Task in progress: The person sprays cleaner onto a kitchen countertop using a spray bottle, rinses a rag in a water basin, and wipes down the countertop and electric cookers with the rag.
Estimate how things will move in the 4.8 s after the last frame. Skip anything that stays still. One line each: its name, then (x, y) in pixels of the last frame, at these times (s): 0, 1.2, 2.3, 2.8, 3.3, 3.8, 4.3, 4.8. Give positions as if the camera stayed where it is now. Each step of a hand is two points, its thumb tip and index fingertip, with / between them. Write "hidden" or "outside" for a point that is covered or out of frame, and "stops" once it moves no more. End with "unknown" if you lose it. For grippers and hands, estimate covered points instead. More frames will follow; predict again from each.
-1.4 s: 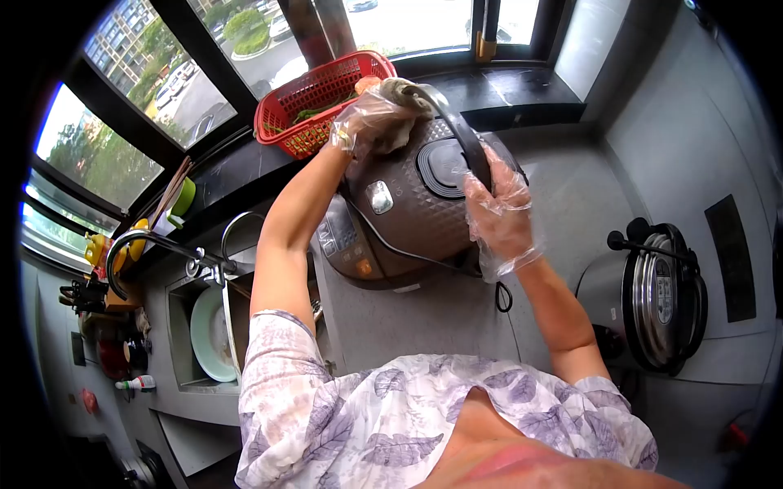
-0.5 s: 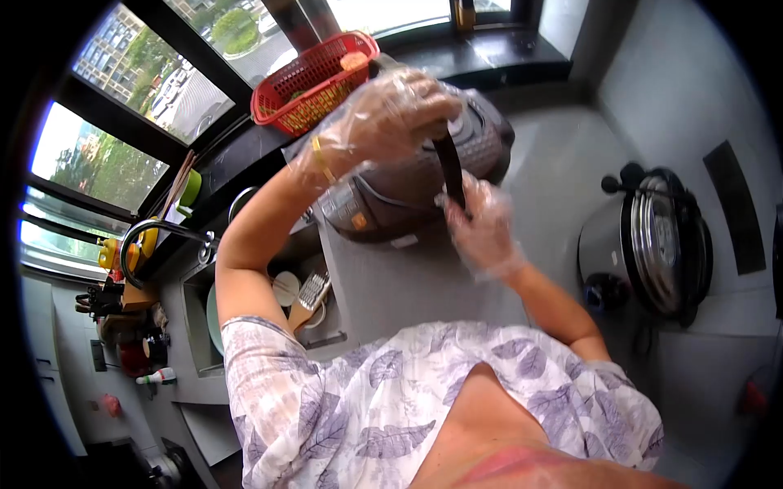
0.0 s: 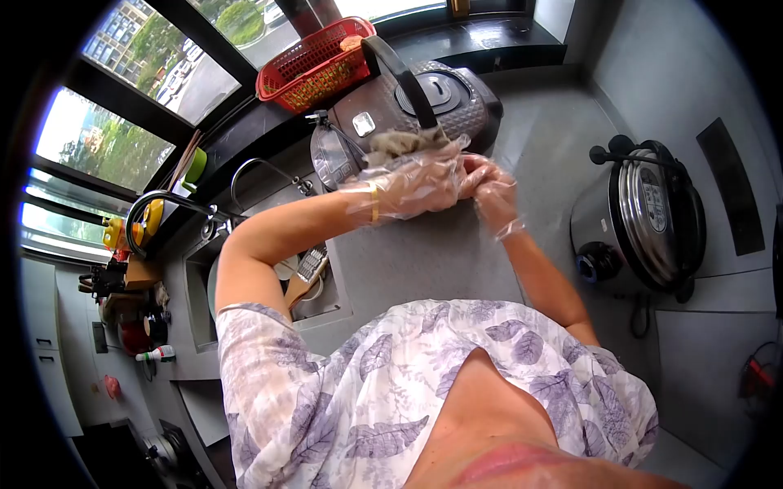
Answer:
brown rice cooker: (404, 128) (434, 129) (421, 126) stops
beige rag: (404, 144) (552, 85) (470, 65) (495, 78) (459, 63) (435, 75) (423, 62) (428, 72)
left hand: (450, 181)/(486, 167) (443, 115)/(453, 96) (436, 113)/(450, 98) (427, 108)/(429, 77) (451, 102)/(445, 60) (436, 107)/(423, 89) (412, 86)/(409, 78) (384, 105)/(391, 66)
right hand: (463, 179)/(460, 156) (554, 76)/(559, 54) (469, 73)/(458, 66) (484, 58)/(475, 53) (438, 43)/(445, 50) (399, 46)/(397, 37) (435, 55)/(419, 41) (433, 55)/(423, 31)

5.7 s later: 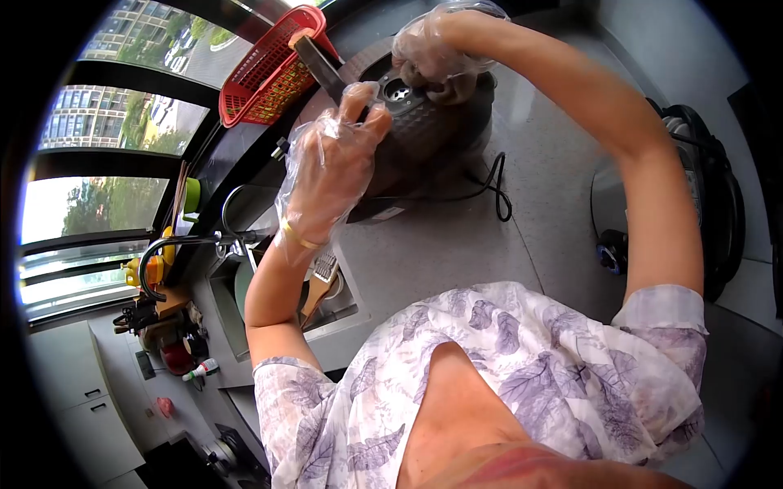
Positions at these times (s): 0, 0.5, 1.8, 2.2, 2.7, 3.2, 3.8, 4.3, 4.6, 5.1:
brown rice cooker: (394, 132) (396, 130) (402, 119) (404, 116) (415, 115) stops
beige rag: (447, 83) (413, 80) (468, 58) (449, 45) (464, 51) (497, 69) (469, 59) (525, 100) (477, 74) (522, 107)
left hand: (351, 137)/(377, 115) (359, 136)/(383, 115) (366, 138)/(390, 112) (370, 132)/(392, 107) (387, 125)/(400, 113) (382, 121)/(405, 111) (376, 122)/(398, 115) (379, 120)/(402, 109) (381, 121)/(401, 111) (385, 118)/(398, 113)
right hand: (429, 72)/(409, 73) (417, 79)/(406, 77) (478, 64)/(469, 57) (455, 47)/(436, 34) (452, 38)/(437, 34) (504, 72)/(499, 70) (475, 40)/(465, 40) (508, 60)/(502, 51) (462, 32)/(454, 32) (510, 65)/(498, 59)

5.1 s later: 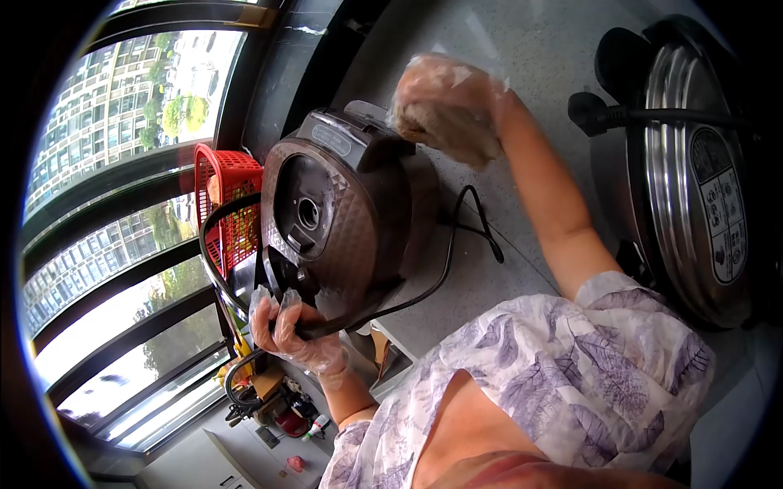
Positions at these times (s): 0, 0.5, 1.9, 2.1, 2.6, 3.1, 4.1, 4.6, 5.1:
brown rice cooker: (343, 218) (344, 217) (341, 219) (344, 219) (343, 218) (346, 223) (359, 244) (344, 241) (339, 237)
beige rag: (447, 131) (372, 114) (370, 114) (389, 118) (370, 107) (384, 141) (420, 233) (409, 271) (443, 255)
dark oval steam vent cap: (281, 274) (284, 271) (280, 272) (279, 271) (281, 271) (281, 271) (295, 280) (302, 270) (285, 248)
left hand: (292, 305)/(294, 307) (294, 302)/(293, 305) (292, 302)/(291, 306) (293, 305)/(294, 306) (296, 306)/(293, 306) (306, 318)/(293, 305) (317, 296)/(307, 313) (306, 277)/(282, 288) (286, 265)/(275, 259)
right hand: (400, 91)/(383, 90) (339, 112)/(336, 107) (315, 104)/(322, 97) (340, 93)/(346, 104) (356, 98)/(370, 98) (334, 104)/(323, 110) (351, 191)/(349, 171) (401, 255)/(408, 217) (440, 234)/(437, 229)

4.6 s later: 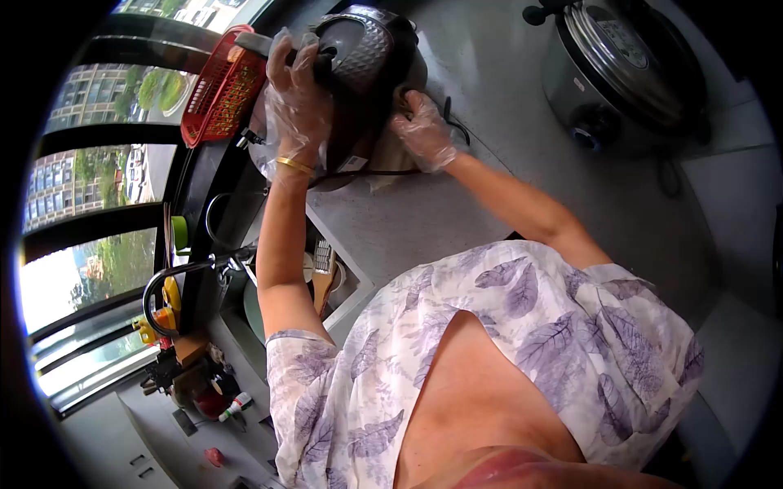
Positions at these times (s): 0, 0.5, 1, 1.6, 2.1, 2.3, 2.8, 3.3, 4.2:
brown rice cooker: (343, 98) (331, 112) (331, 112) (331, 112) (331, 112) (331, 112) (331, 112) (331, 112) (319, 117)
beige rag: (391, 147) (437, 109) (460, 98) (502, 89) (485, 96) (485, 96) (490, 99) (489, 108) (369, 24)
dark oval steam vent cap: (321, 61) (299, 68) (312, 53) hidden hidden hidden hidden hidden (291, 83)
left hand: (318, 73)/(311, 44) (294, 78)/(287, 70) (284, 63)/(281, 41) (285, 62)/(288, 54) (289, 74)/(280, 83) (309, 70)/(302, 65) (317, 58)/(304, 41) (310, 73)/(304, 42) (372, 241)/(373, 219)
right hand: (392, 121)/(403, 97) (442, 83)/(437, 84) (475, 64)/(467, 60) (532, 47)/(518, 43) (510, 46)/(496, 42) (508, 49)/(497, 45) (505, 62)/(496, 55) (504, 70)/(490, 68) outside

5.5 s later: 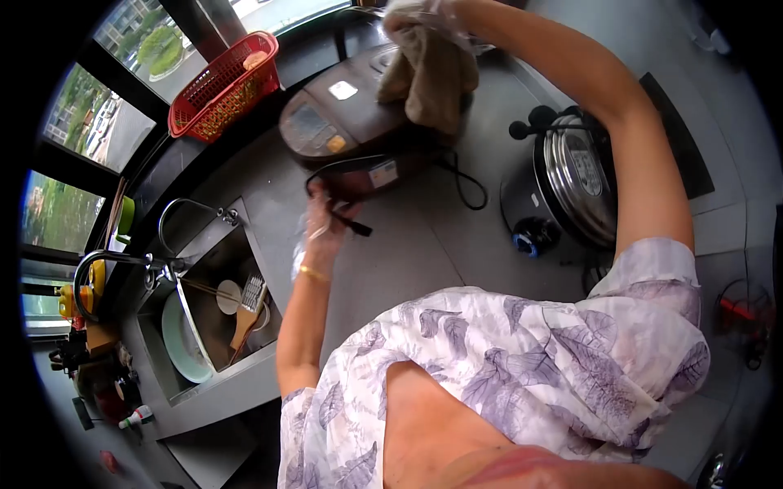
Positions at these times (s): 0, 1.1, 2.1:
brown rice cooker: (373, 120) (480, 72) (480, 74)
beige rag: (428, 71) (554, 67) (566, 56)
black power cord with plug: (373, 158) (480, 119) (444, 26)
left hand: (314, 184)/(326, 179) (462, 125)/(455, 115) (400, 40)/(393, 35)
right hand: (393, 25)/(402, 22) (544, 33)/(555, 34) (580, 30)/(582, 19)

